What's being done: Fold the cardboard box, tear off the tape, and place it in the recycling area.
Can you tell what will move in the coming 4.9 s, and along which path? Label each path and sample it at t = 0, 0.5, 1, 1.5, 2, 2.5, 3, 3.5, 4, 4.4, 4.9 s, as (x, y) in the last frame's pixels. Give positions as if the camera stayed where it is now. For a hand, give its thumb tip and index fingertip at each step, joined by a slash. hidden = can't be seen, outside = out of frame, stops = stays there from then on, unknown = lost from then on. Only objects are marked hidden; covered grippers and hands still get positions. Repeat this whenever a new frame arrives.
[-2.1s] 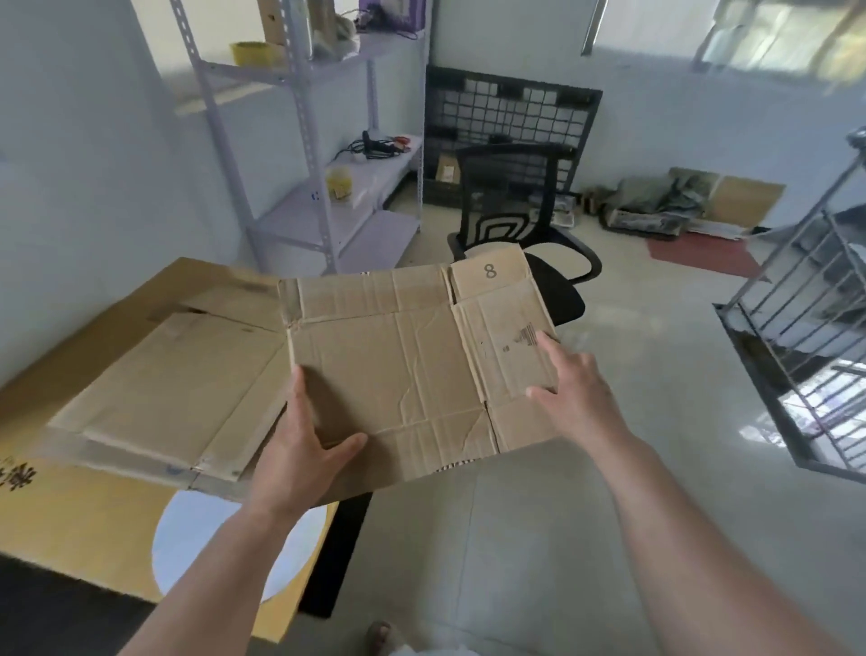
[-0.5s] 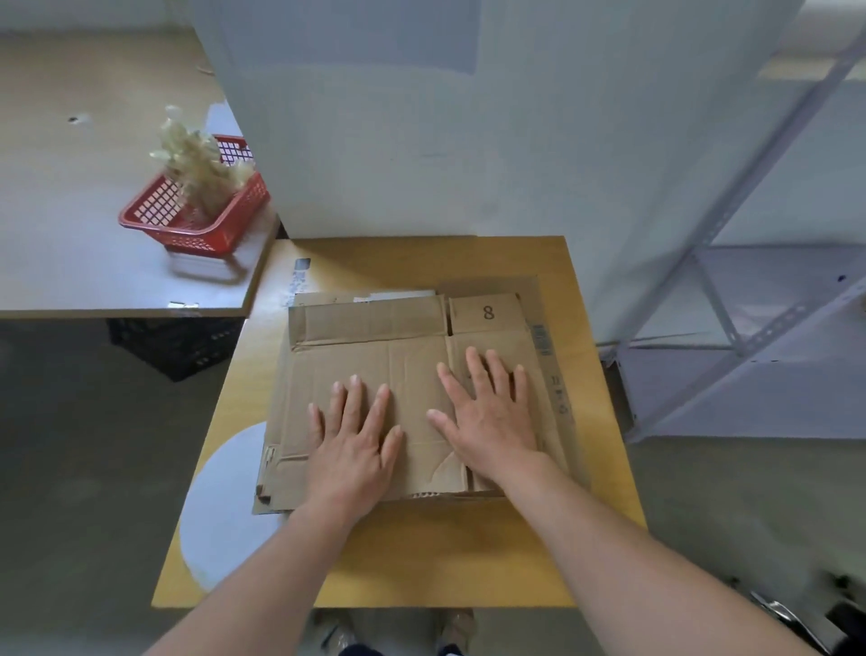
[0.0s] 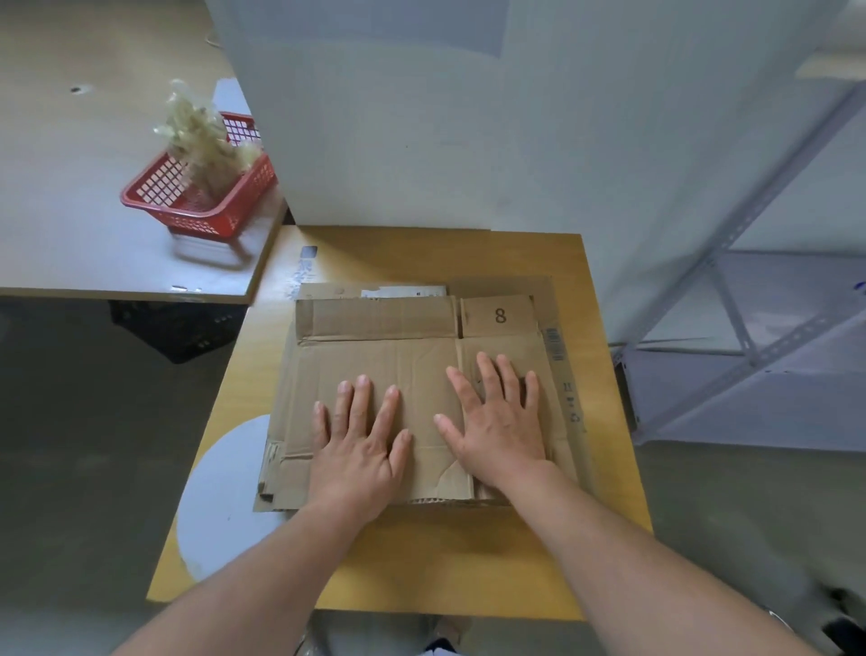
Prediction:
flattened cardboard box marked 8: (414, 398) (453, 366) (453, 366) hidden hidden hidden hidden hidden hidden hidden hidden
left hand: (404, 426)/(387, 376) (270, 390)/(260, 345) outside outside outside outside outside outside outside outside outside
right hand: (437, 411)/(452, 361) (328, 374)/(343, 334) outside outside outside outside outside outside outside outside outside

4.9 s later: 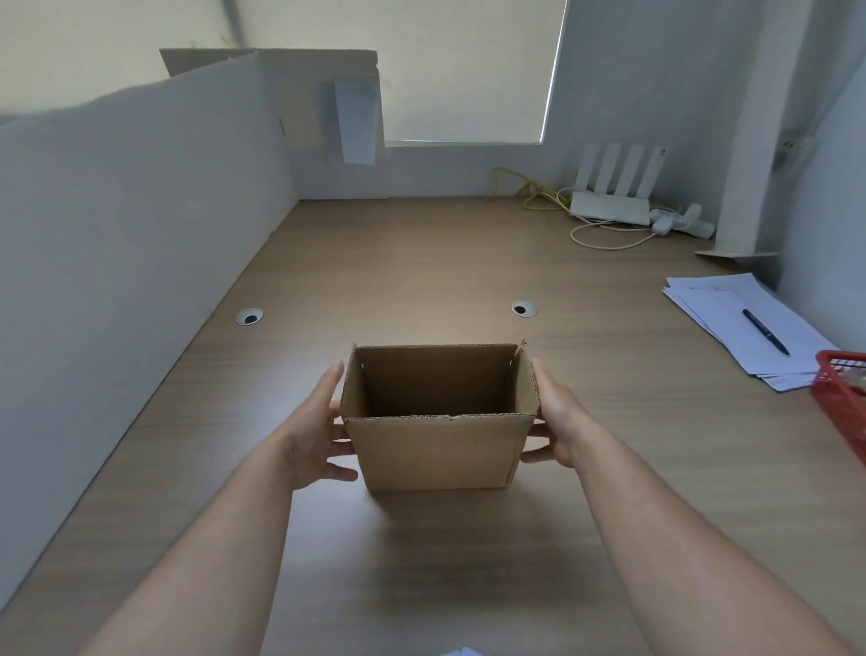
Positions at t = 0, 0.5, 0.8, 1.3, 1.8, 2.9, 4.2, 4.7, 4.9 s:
small cardboard box with white label: (438, 418) (449, 394) (438, 403) (412, 376) (354, 405) (375, 417) stops
strip of clear packing tape: hidden hidden hidden hidden hidden (442, 373) (442, 356) stops
left hand: (346, 368)/(379, 421) (362, 369)/(374, 370) (360, 401)/(362, 377) (339, 396)/(334, 360) (383, 379)/(363, 346) (439, 421)/(420, 357) (426, 382)/(413, 320) (431, 384)/(415, 325) (424, 405)/(418, 338)
right hand: (531, 359)/(500, 390) (515, 365)/(514, 363) (510, 388)/(506, 366) (485, 391)/(485, 355) (427, 466)/(417, 474) (451, 344)/(443, 340) (459, 384)/(476, 373) (478, 374)/(481, 369) (498, 344)/(499, 344)

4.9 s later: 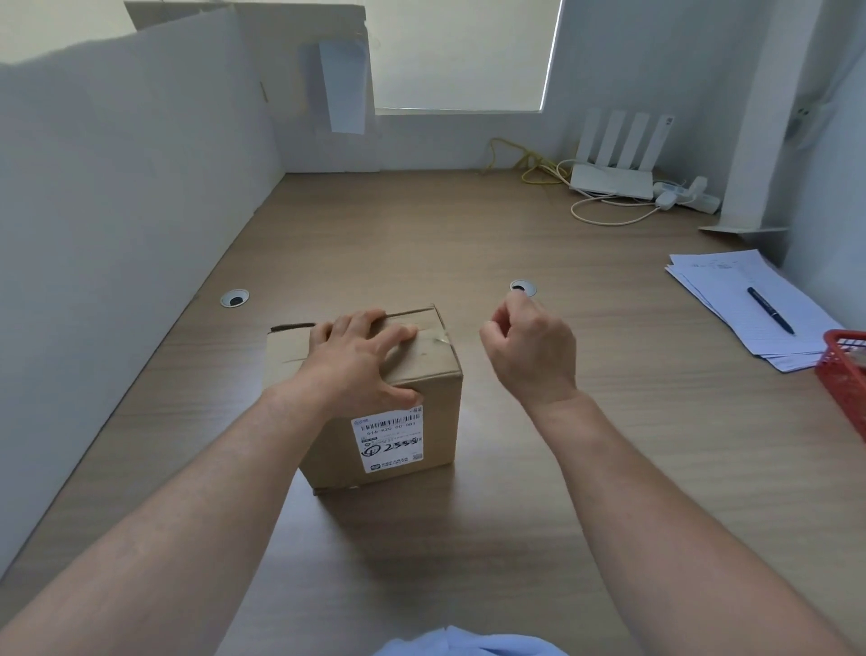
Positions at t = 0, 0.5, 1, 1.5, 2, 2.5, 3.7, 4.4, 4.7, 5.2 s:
small cardboard box with white label: (368, 400) (366, 398) (368, 396) (367, 401) (421, 365) (378, 405) (395, 399) (400, 413) (397, 418) (378, 429)
strip of clear packing tape: (444, 338) (467, 335) (444, 319) (453, 328) (440, 289) (394, 342) (411, 339) (432, 382) (428, 373) (415, 384)
left hand: (420, 393)/(413, 322) (418, 397)/(412, 323) (456, 390)/(426, 309) (452, 389)/(443, 310) (447, 377)/(424, 283) (353, 455)/(316, 370) (394, 419)/(363, 332) (427, 427)/(400, 354) (423, 433)/(392, 334) (377, 458)/(360, 361)
right hand: (498, 328)/(499, 328) (526, 314)/(512, 318) (448, 329)/(459, 339) (464, 339)/(463, 346) (447, 287)/(457, 295) (424, 327)/(427, 331) (429, 331)/(427, 341) (443, 370)/(440, 381) (419, 370)/(433, 353) (436, 372)/(432, 370)

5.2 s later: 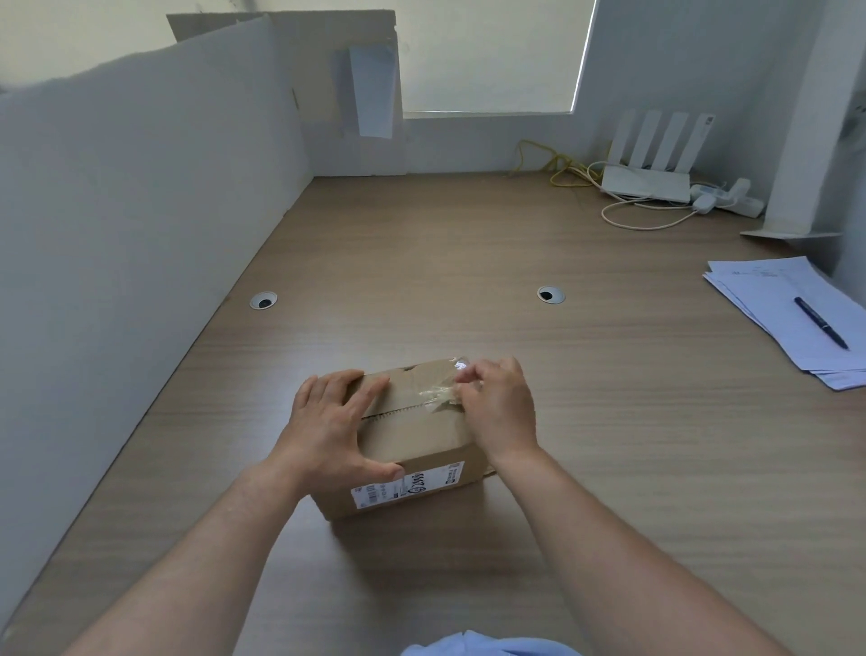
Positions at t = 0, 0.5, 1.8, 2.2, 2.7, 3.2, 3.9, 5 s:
small cardboard box with white label: (403, 440) (394, 441) (372, 456) (371, 456) (370, 460) (368, 463) (372, 459) (341, 418)
strip of clear packing tape: (441, 394) (425, 391) (447, 410) (453, 414) (454, 428) (454, 432) (446, 439) (433, 454)
left hand: (402, 470)/(386, 369) (399, 467)/(377, 373) (422, 495)/(403, 382) (431, 496)/(410, 387) (433, 514)/(410, 402) (433, 523)/(410, 413) (398, 491)/(371, 375) (380, 463)/(367, 407)
right hand: (464, 382)/(459, 380) (427, 410)/(442, 388) (472, 416)/(463, 424) (485, 377)/(474, 381) (437, 392)/(426, 394) (445, 395)/(435, 399) (444, 423)/(429, 402) (427, 442)/(416, 435)

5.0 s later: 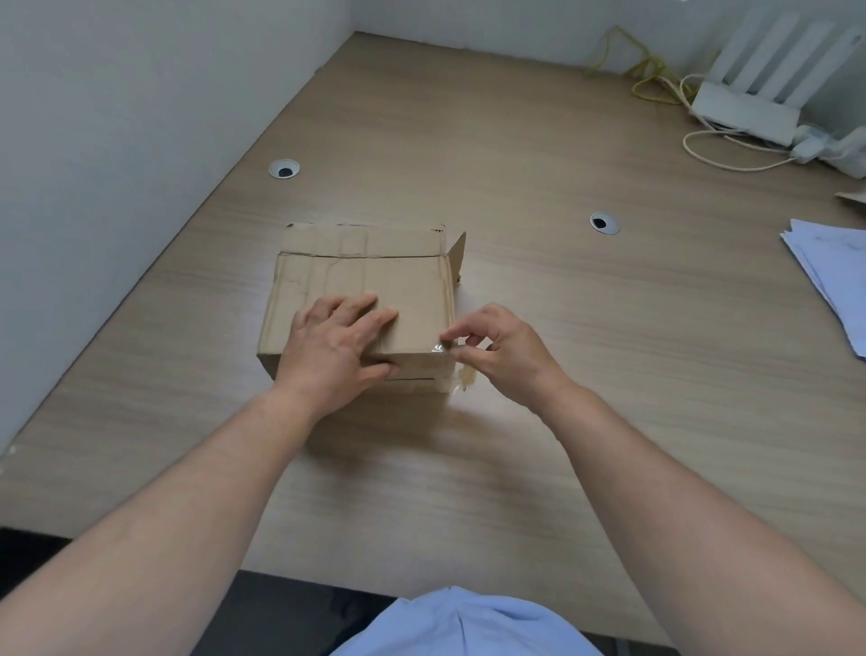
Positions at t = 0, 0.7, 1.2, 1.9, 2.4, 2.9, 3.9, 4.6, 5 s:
small cardboard box with white label: (361, 308) (360, 308) (360, 307) (359, 309) (359, 309) (359, 311) (361, 306) (362, 332) (368, 340)
strip of clear packing tape: (456, 364) (454, 363) (453, 361) (453, 365) (452, 365) (454, 363) (454, 364) (476, 310) (478, 301)
left hand: (396, 363)/(391, 303) (395, 359)/(390, 301) (396, 359)/(391, 300) (397, 361)/(392, 302) (397, 360)/(392, 302) (397, 359)/(392, 301) (398, 359)/(393, 301) (432, 298)/(420, 236) (436, 372)/(429, 249)
right hand: (451, 351)/(442, 342) (453, 349)/(446, 346) (453, 348)/(443, 337) (454, 352)/(442, 346) (450, 356)/(442, 337) (453, 336)/(451, 338) (441, 362)/(445, 331) (481, 267)/(483, 270) (482, 266)/(493, 266)

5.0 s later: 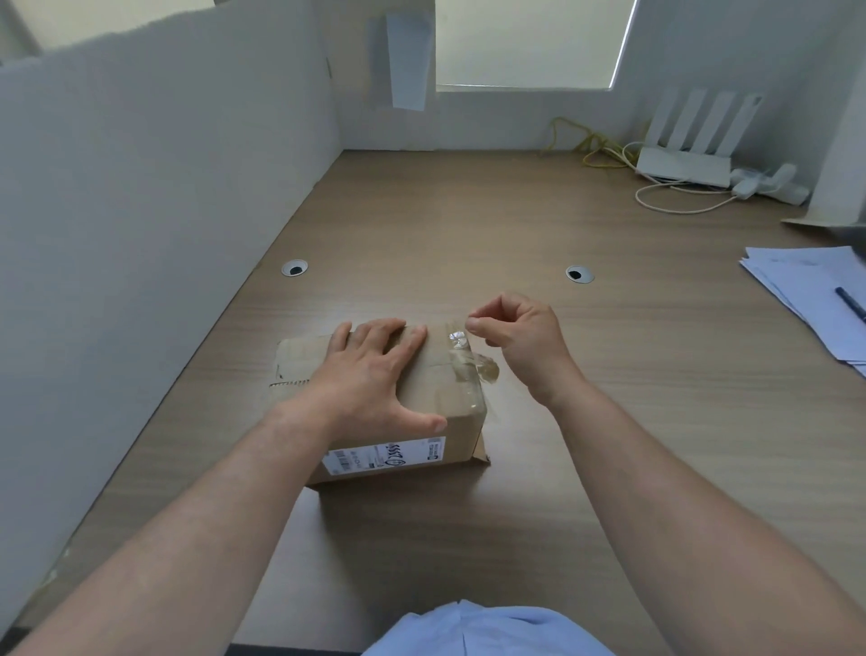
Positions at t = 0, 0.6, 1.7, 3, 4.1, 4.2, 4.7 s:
small cardboard box with white label: (383, 402) (386, 405) (629, 450) (699, 431) outside outside (789, 441)
strip of clear packing tape: (471, 356) (495, 371) (737, 408) outside outside hidden hidden
left hand: (443, 421)/(425, 319) (449, 429)/(442, 330) (696, 494)/(687, 385) (797, 483)/(783, 383) outside outside outside/(819, 369)
right hand: (470, 327)/(478, 326) (535, 366)/(529, 347) (760, 394)/(767, 391) outside outside outside (846, 381)/(841, 355)

